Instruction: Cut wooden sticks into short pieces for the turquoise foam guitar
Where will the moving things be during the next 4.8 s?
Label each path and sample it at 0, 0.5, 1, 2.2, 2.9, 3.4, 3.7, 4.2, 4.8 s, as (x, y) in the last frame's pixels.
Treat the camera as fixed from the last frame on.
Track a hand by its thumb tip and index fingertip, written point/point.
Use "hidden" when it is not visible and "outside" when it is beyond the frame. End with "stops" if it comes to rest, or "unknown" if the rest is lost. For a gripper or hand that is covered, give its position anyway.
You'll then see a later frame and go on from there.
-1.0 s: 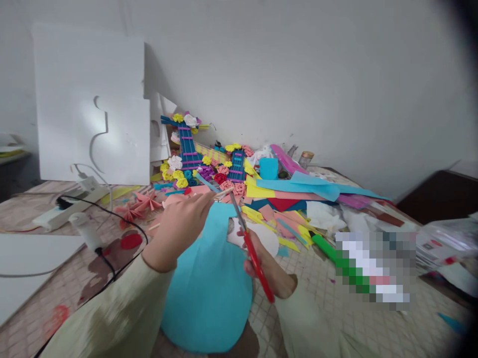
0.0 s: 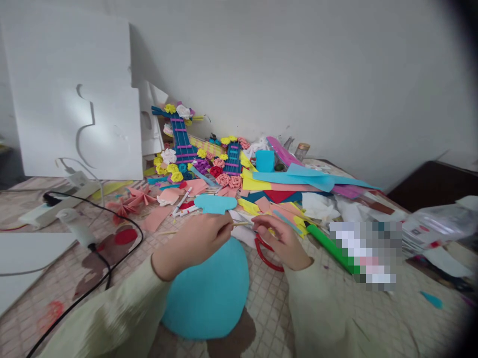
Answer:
long wooden stick: (205, 229) (209, 243) (207, 245) (210, 235) (210, 234) (210, 233) (212, 231) (210, 234) (208, 236)
left hand: (231, 227)/(229, 235) (231, 237)/(233, 242) (233, 241)/(232, 245) (234, 239)/(238, 236) (232, 240)/(233, 243) (236, 239)/(236, 241) (239, 236)/(235, 234) (227, 238)/(233, 241) (229, 239)/(234, 240)
right hand: (257, 228)/(252, 221) (241, 236)/(248, 248) (239, 238)/(245, 250) (242, 234)/(244, 241) (240, 238)/(244, 247) (242, 234)/(242, 250) (251, 232)/(245, 242) (241, 236)/(243, 240) unknown

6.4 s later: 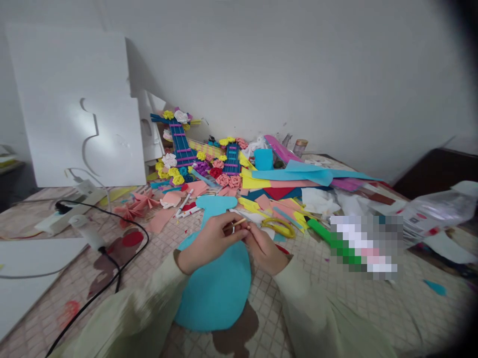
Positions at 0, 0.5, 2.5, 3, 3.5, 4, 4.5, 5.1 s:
long wooden stick: (215, 234) (175, 213) (186, 260) (186, 260) (186, 260) (187, 258) (211, 260) (200, 261)
short wooden stick piece: (247, 227) (243, 224) (233, 227) (227, 231) (221, 235) (216, 239) (231, 231) (221, 241)
left hand: (246, 231)/(243, 233) (203, 207)/(202, 210) unknown
right hand: (244, 233)/(238, 235) (244, 232)/(238, 224) (235, 231)/(230, 230) (181, 229)/(186, 229) (176, 229)/(173, 231) (217, 240)/(213, 240) (235, 229)/(232, 231) (225, 245)/(224, 230)

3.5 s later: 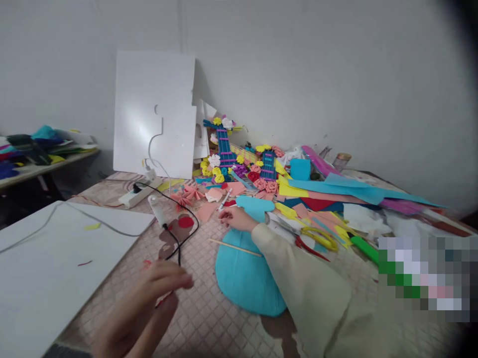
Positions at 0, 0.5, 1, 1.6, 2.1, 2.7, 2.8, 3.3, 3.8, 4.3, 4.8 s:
long wooden stick: (235, 248) (234, 246) (258, 251) (252, 249) (253, 248) (253, 249) (253, 250) (251, 250) (251, 250) (250, 246) (245, 240)
short wooden stick piece: (266, 231) (260, 234) (278, 229) (272, 235) (271, 235) (271, 236) (271, 236) (270, 238) (270, 238) (271, 213) hidden
left hand: (167, 310)/(189, 287) (247, 251)/(248, 251) (273, 245)/(278, 245) (271, 240)/(268, 253) (272, 240)/(270, 253) (271, 240)/(270, 255) (270, 241)/(270, 256) (266, 244)/(263, 259) (265, 245)/(262, 259) (268, 242)/(267, 258) (263, 231)/(271, 244)
right hand: (222, 219)/(219, 220) (262, 235)/(258, 235) (282, 228)/(279, 229) (276, 239)/(274, 226) (273, 239)/(273, 232) (273, 239)/(273, 235) (273, 239)/(274, 236) (272, 240)/(272, 237) (272, 240)/(273, 238) (270, 217)/(273, 215) (215, 220)/(214, 220)

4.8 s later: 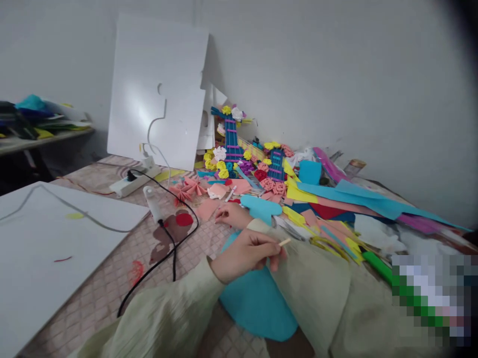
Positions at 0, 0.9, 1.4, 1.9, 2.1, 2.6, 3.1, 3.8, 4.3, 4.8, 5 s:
scissors with red and yellow handles: (317, 245) (314, 250) (329, 240) (319, 245) (316, 253) (320, 257) (320, 256) (324, 257) (317, 257) stops
long wooden stick: (258, 254) (271, 246) (285, 219) (282, 212) (284, 218) (287, 225) (288, 227) (291, 227) (283, 227) (273, 227) (272, 224)
left hand: (283, 246)/(290, 262) (299, 242)/(299, 257) (313, 211)/(308, 232) (306, 207)/(301, 228) (311, 214)/(302, 232) (311, 224)/(301, 237) (310, 228)/(303, 239) (316, 228)/(305, 240) (311, 226)/(300, 238) (302, 228)/(297, 231) (299, 227)/(297, 230)
right hand: (217, 220)/(216, 221) (316, 263)/(315, 245) (332, 251)/(329, 235) (307, 265)/(308, 230) (302, 278)/(307, 233) (306, 281)/(311, 233) (310, 285)/(312, 235) (319, 283)/(309, 236) (309, 279)/(305, 237) (309, 277)/(306, 245) (308, 277)/(307, 248)

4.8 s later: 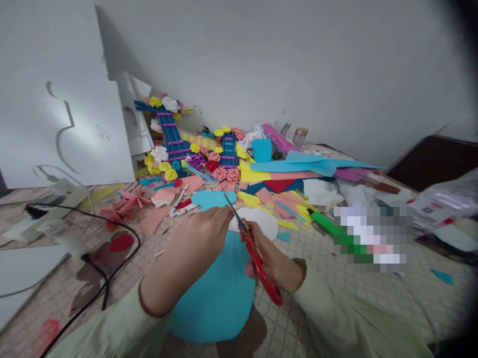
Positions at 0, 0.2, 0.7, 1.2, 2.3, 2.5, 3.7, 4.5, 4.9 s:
scissors with red and yellow handles: (249, 242) (249, 241) (250, 244) hidden (254, 246) (254, 247) (251, 246) (258, 251) (258, 254)
left hand: (228, 220)/(228, 223) (226, 220)/(228, 222) (224, 226)/(230, 221) (225, 219)/(228, 215) (223, 231)/(229, 227) (220, 226)/(227, 222) (230, 222)/(232, 219) (231, 231)/(237, 223) (227, 226)/(236, 222)
right hand: (241, 269)/(239, 235) (241, 269)/(240, 237) (239, 268)/(243, 245) unknown

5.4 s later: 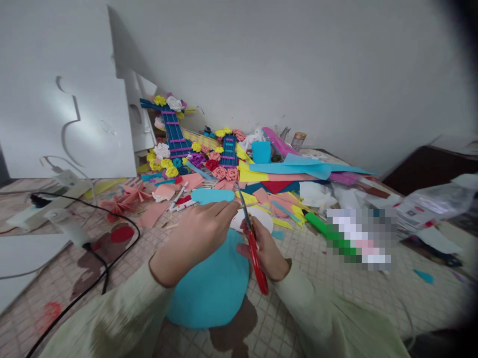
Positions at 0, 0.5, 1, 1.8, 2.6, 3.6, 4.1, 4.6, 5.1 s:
scissors with red and yellow handles: (250, 234) (253, 241) (251, 242) (251, 243) (251, 235) (256, 232) (255, 238) stops
long wooden stick: (202, 216) (203, 224) (199, 217) (201, 222) (201, 217) (205, 224) (203, 228) stops
left hand: (229, 216)/(235, 212) (228, 221)/(236, 218) (220, 216)/(232, 213) (221, 221)/(230, 218) (245, 227)/(238, 201) (236, 222)/(241, 214) (228, 222)/(236, 216) (222, 221)/(230, 218) (222, 222)/(230, 218)
right hand: (237, 246)/(243, 231) (236, 258)/(238, 239) (239, 258)/(247, 249) (235, 258)/(242, 247) (242, 244)/(245, 225) (240, 243)/(244, 224) (241, 250)/(239, 233) stops

